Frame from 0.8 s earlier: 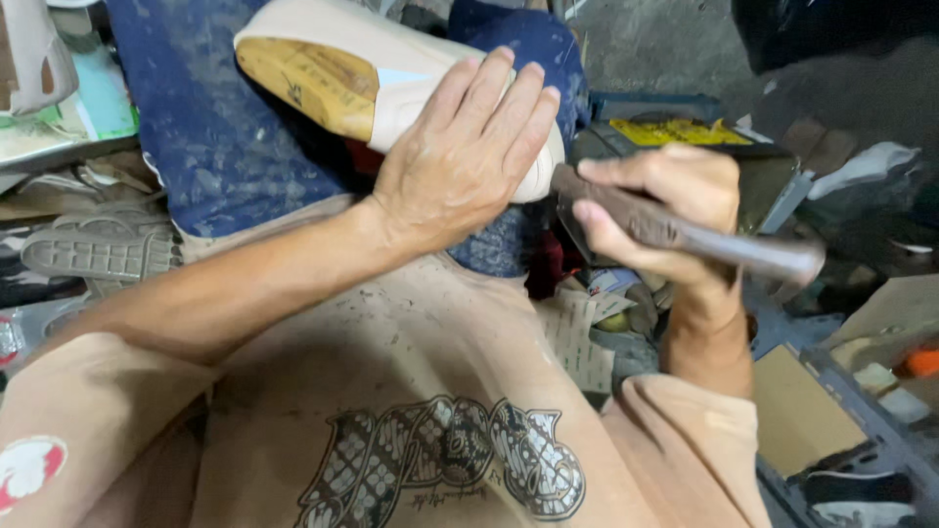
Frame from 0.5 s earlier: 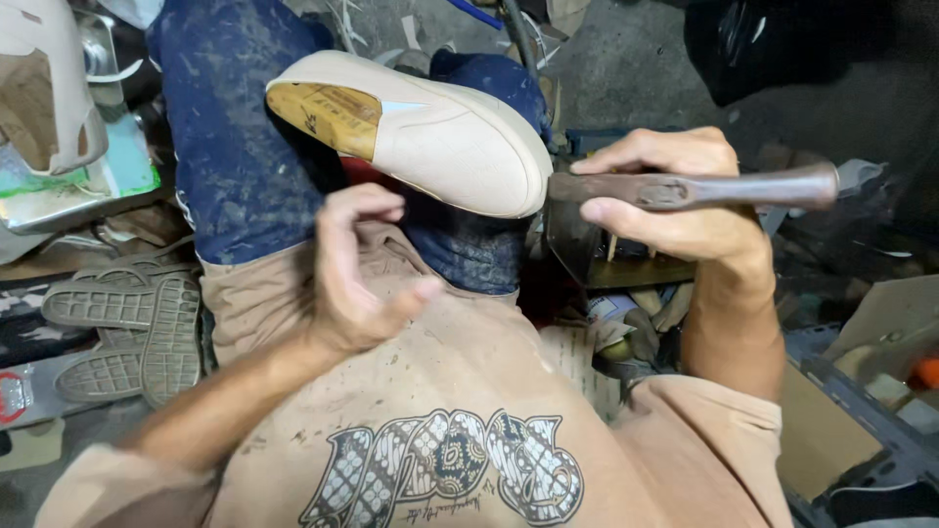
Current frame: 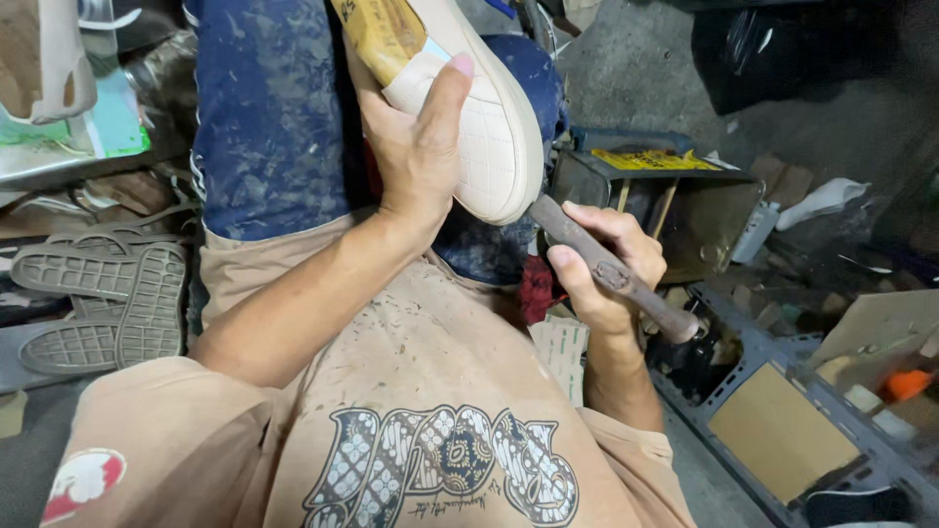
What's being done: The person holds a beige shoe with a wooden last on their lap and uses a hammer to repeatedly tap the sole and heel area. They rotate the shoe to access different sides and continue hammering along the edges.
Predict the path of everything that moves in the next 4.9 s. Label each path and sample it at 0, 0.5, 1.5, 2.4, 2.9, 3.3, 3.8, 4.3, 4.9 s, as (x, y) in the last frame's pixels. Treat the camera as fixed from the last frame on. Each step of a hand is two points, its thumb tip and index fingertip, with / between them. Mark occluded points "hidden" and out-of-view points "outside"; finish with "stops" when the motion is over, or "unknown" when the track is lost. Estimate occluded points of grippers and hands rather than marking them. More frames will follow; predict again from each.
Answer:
beige slip-on shoe with wooden last: (448, 95) (444, 83) (425, 174) (445, 234) (447, 214) (441, 184) (458, 169) (451, 167) (433, 191)
cobbler's hammer: (612, 274) (613, 217) (572, 128) (685, 225) (651, 155) (729, 238) (807, 272) (578, 193) (699, 364)
left hand: (459, 71)/(387, 21) (467, 82)/(385, 28) (439, 199)/(417, 133) (351, 297)/(324, 118) (398, 236)/(381, 161) (354, 173)/(353, 118) (389, 169)/(371, 117) (394, 163)/(378, 115) (281, 164)/(382, 103)
right hand: (563, 251)/(577, 214) (547, 212)/(551, 193) (534, 163)/(523, 189) (641, 251)/(630, 233) (612, 191)/(614, 163) (707, 305)/(684, 266) (690, 262)/(680, 232) (552, 226)/(543, 218) (588, 354)/(577, 291)

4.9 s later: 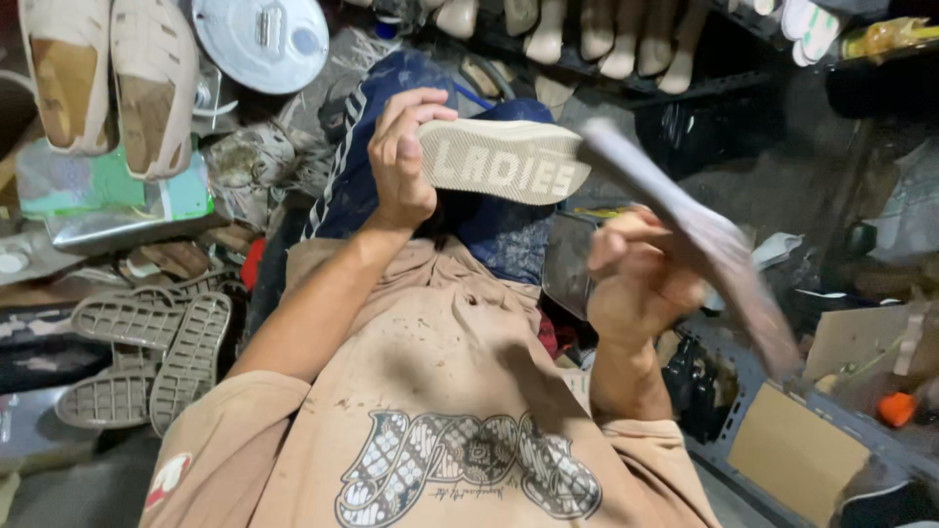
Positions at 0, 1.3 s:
cobbler's hammer: (697, 235) (546, 196)
right hand: (623, 244)/(606, 215) (535, 219)/(533, 212)

